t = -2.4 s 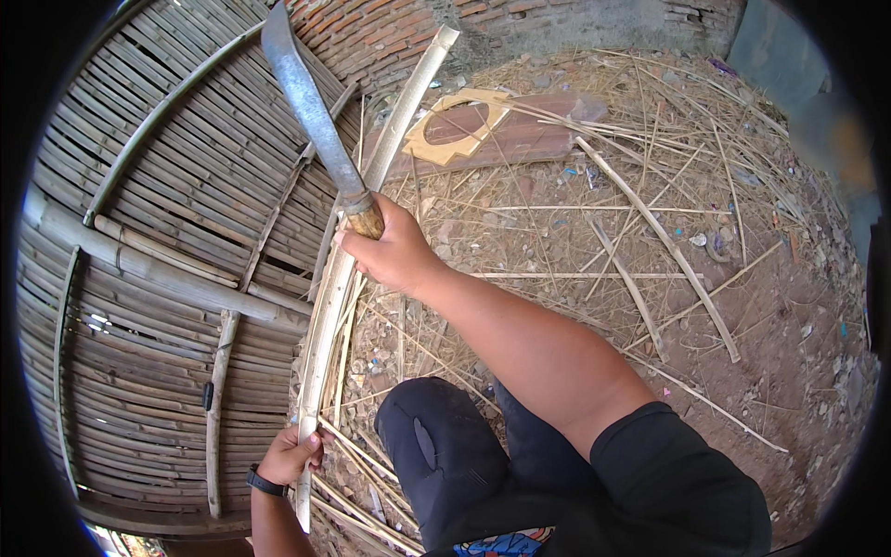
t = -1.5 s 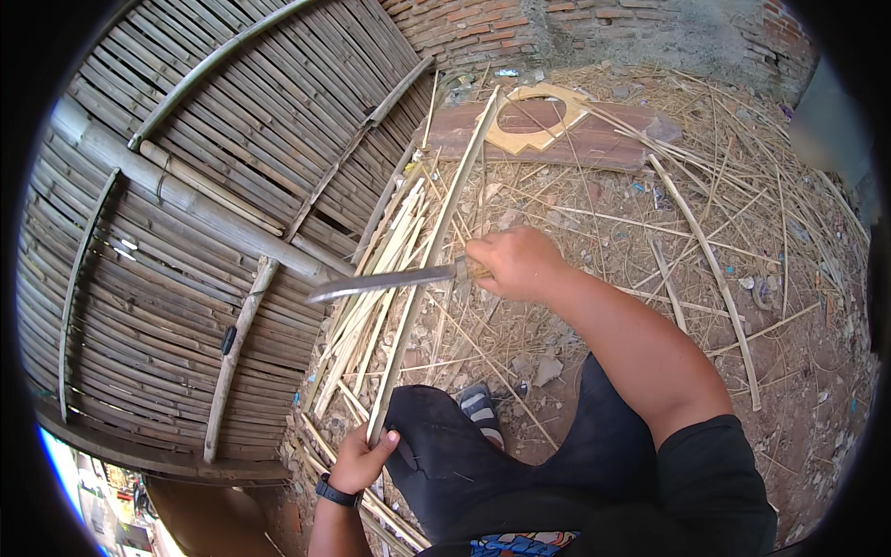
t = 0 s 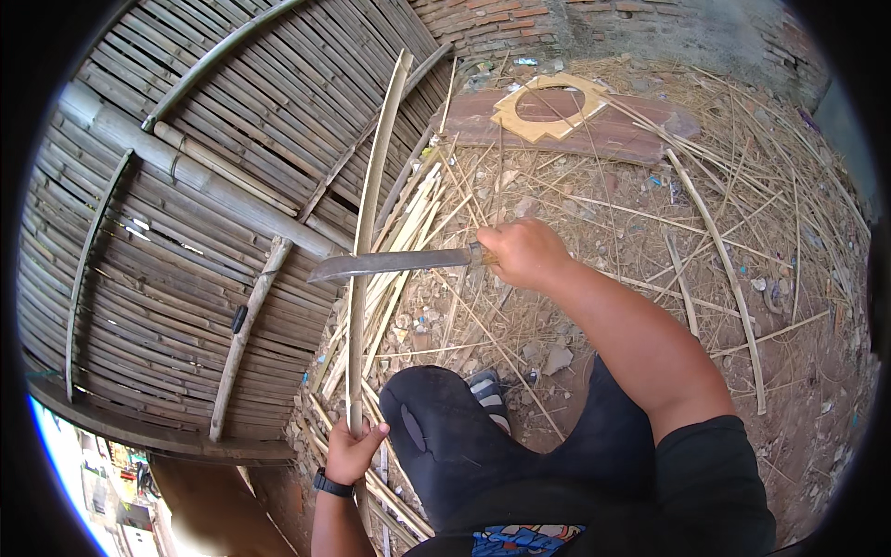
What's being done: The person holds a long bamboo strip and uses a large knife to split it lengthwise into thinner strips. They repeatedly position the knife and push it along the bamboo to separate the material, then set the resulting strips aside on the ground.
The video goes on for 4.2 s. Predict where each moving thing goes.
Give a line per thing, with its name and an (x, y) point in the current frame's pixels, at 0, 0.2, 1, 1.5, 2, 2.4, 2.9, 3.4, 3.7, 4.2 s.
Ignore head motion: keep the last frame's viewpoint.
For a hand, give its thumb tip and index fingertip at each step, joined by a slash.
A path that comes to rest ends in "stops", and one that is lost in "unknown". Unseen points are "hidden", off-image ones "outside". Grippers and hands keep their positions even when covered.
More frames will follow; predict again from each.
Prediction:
large knife with wooden handle: (411, 260) (390, 317) (458, 215) (439, 242) (564, 117) (413, 274) (435, 209) (471, 146) (426, 253) (463, 172)
long bamboo strip: (361, 265) (375, 254) (415, 266) (426, 264) (407, 261) (411, 240) (403, 242) (414, 253) (417, 236) (419, 242)
left hand: (386, 426)/(366, 438) (395, 425)/(375, 437) (396, 430)/(376, 436) (377, 434)/(375, 449) (356, 444)/(361, 465) (361, 433)/(366, 452) (364, 436)/(363, 449) (359, 440)/(357, 452) (357, 450)/(362, 460) (350, 455)/(358, 464)
right hand: (500, 257)/(494, 247) (475, 280)/(468, 271) (535, 224)/(528, 218) (522, 230)/(518, 221) (581, 179)/(593, 163) (505, 240)/(505, 231) (527, 217)/(529, 206) (554, 186)/(558, 175) (528, 203)/(529, 190) (564, 179)/(568, 160)

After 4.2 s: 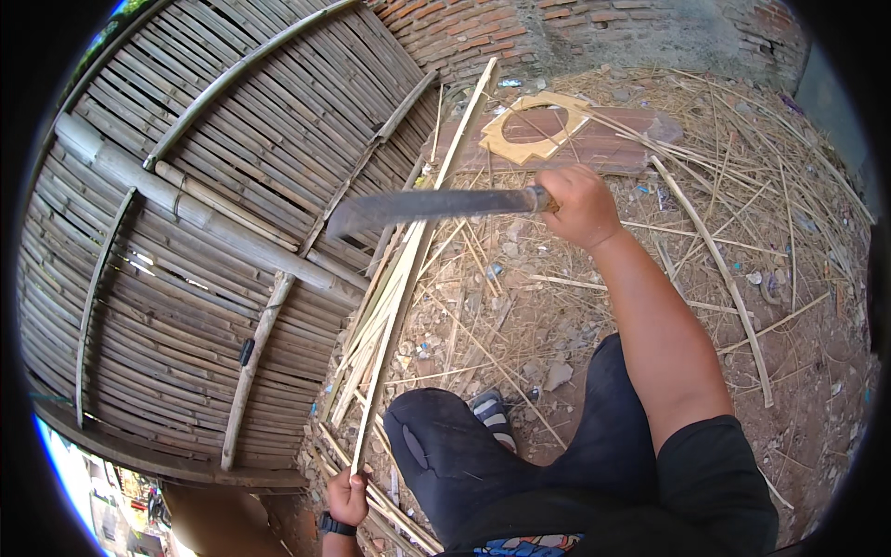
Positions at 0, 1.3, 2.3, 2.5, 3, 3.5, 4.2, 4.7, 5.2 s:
large knife with wooden handle: (445, 203) (461, 199) (463, 176) (468, 151) (441, 187) (431, 237) (451, 202) (470, 164) (461, 178)
long bamboo strip: (412, 272) (432, 294) (411, 276) (416, 264) (412, 256) (416, 279) (402, 283) (419, 279) (404, 276)
left hand: (357, 476)/(366, 485) (364, 480)/(367, 497) (356, 472)/(355, 479) (365, 467)/(369, 479) (376, 436)/(386, 459) (368, 444)/(392, 469) (365, 450)/(388, 474) (373, 456)/(383, 477) (363, 462)/(373, 483)
right hand: (542, 201)/(543, 183) (547, 210)/(543, 184) (554, 193)/(556, 171) (548, 193)/(552, 176) (517, 223)/(520, 212) (512, 234)/(514, 224) (525, 233)/(524, 221) (522, 226)/(526, 217) (526, 218)/(531, 211)

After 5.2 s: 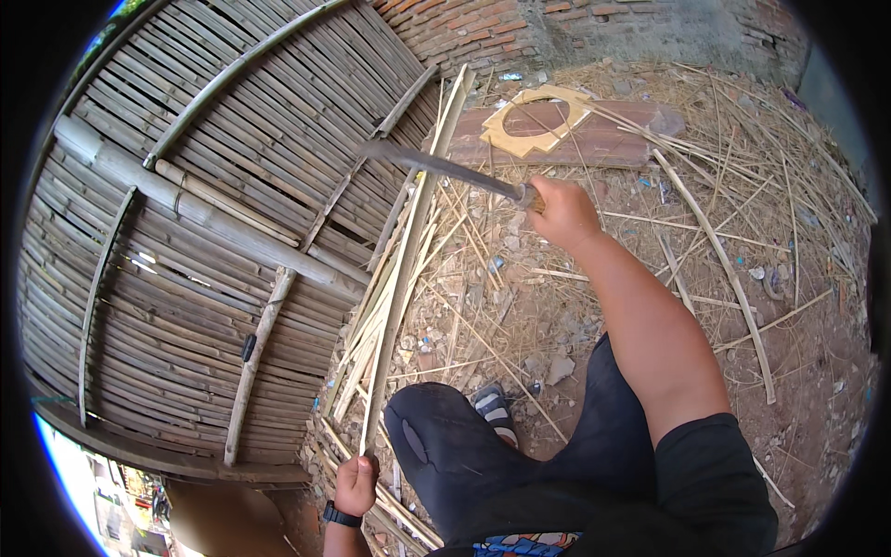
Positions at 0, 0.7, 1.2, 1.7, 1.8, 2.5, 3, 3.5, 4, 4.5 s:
large knife with wooden handle: (459, 173) (450, 209) (471, 182) (475, 166) (503, 152) (436, 216) (479, 163) (479, 162) (448, 197) (413, 301)
long bamboo strip: (404, 272) (399, 288) (397, 291) (408, 289) (429, 288) (418, 275) (402, 281) (407, 286) (410, 290) (425, 278)
left hand: (364, 457)/(374, 479) (365, 456)/(367, 470) (364, 458)/(369, 472) (367, 460)/(366, 472) (369, 463)/(367, 475) (375, 457)/(375, 473) (366, 461)/(371, 473) (370, 462)/(370, 470) (380, 458)/(372, 468) (382, 466)/(383, 475)
right hand: (525, 212)/(530, 204) (524, 232)/(523, 223) (537, 222)/(532, 202) (536, 217)/(532, 201) (554, 206)/(551, 185) (516, 236)/(515, 225) (538, 213)/(536, 194) (537, 216)/(533, 197) (526, 223)/(523, 210) (498, 246)/(498, 239)

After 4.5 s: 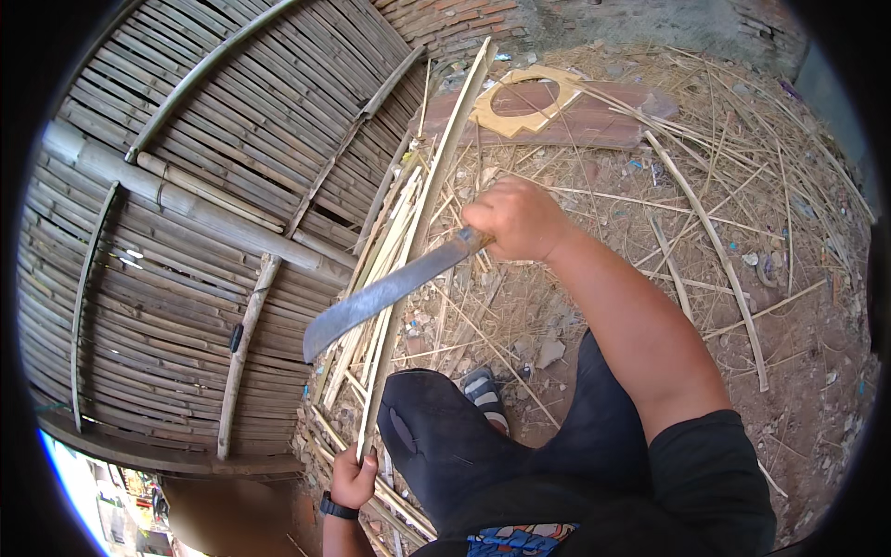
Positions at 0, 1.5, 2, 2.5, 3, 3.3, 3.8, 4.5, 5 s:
large knife with wooden handle: (398, 284) (412, 205) (425, 196) (460, 137) (453, 151) (407, 235) (429, 183) (395, 270) (404, 210)
long bamboo strip: (411, 259) (396, 263) (385, 272) (368, 258) (389, 257) (385, 248) (383, 264) (396, 252) (377, 254)
left hand: (371, 455)/(373, 464) (374, 454)/(382, 465) (353, 440)/(385, 474) (336, 446)/(360, 462) (348, 445)/(356, 458) (352, 443)/(359, 457) (356, 451)/(359, 462) (362, 447)/(362, 457) (356, 444)/(354, 456)
right hand: (487, 226)/(486, 218) (503, 210)/(504, 202) (506, 218)/(505, 203) (521, 190)/(526, 184) (522, 195)/(521, 182) (498, 218)/(494, 206) (516, 208)/(512, 196) (486, 230)/(482, 222) (495, 220)/(498, 208)

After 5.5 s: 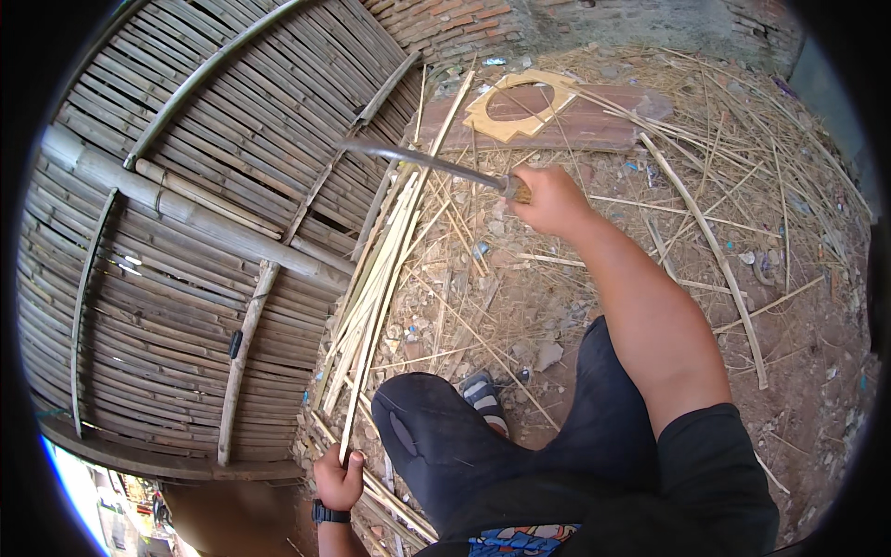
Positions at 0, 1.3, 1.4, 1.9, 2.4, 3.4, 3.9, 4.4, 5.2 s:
large knife with wooden handle: (444, 166) (378, 279) (376, 341) (389, 226) (422, 170) (475, 135) (399, 251) (389, 342) (424, 205)
long bamboo strip: (391, 272) (404, 256) (401, 245) (382, 246) (362, 253) (396, 272) (402, 272) (413, 265) (392, 281)
left hand: (360, 449)/(354, 459) (397, 434)/(386, 446) (402, 419)/(391, 431) (395, 424)/(387, 437) (384, 438)/(378, 449) (390, 454)/(381, 464) (386, 448)/(379, 457) (386, 439)/(371, 453) (384, 450)/(370, 462)
right hand: (508, 204)/(512, 190) (468, 253)/(470, 247) (450, 278)/(450, 276) (472, 239)/(478, 233) (490, 215)/(498, 207) (517, 198)/(518, 186) (483, 237)/(481, 231) (458, 272)/(455, 268) (503, 230)/(498, 219)

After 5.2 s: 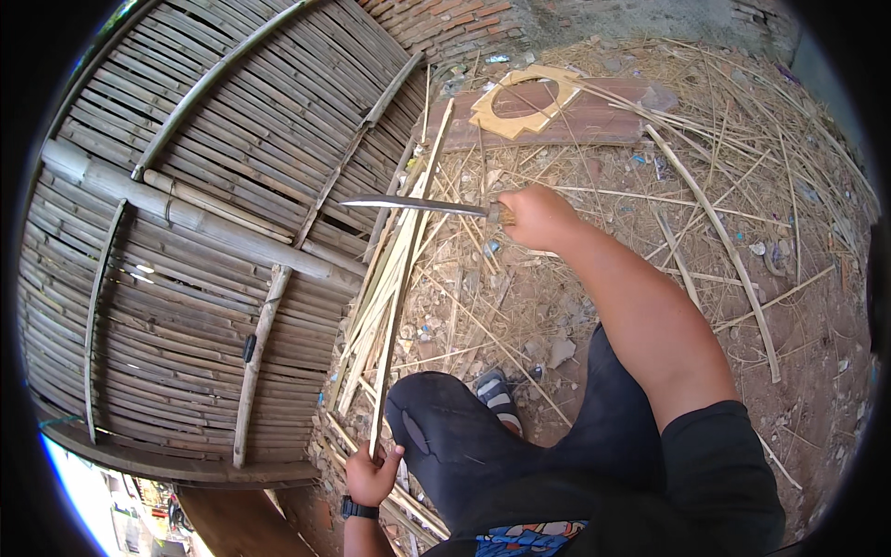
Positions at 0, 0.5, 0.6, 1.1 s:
large knife with wooden handle: (432, 205) (431, 194) (407, 218) (443, 185)
long bamboo strip: (402, 281) (369, 278) (369, 277) (382, 292)
left hand: (397, 449)/(383, 461) (387, 458)/(373, 468) (390, 456)/(377, 466) (380, 462)/(365, 473)
right hand: (511, 227)/(506, 217) (509, 222)/(506, 205) (494, 233)/(493, 219) (523, 214)/(520, 204)

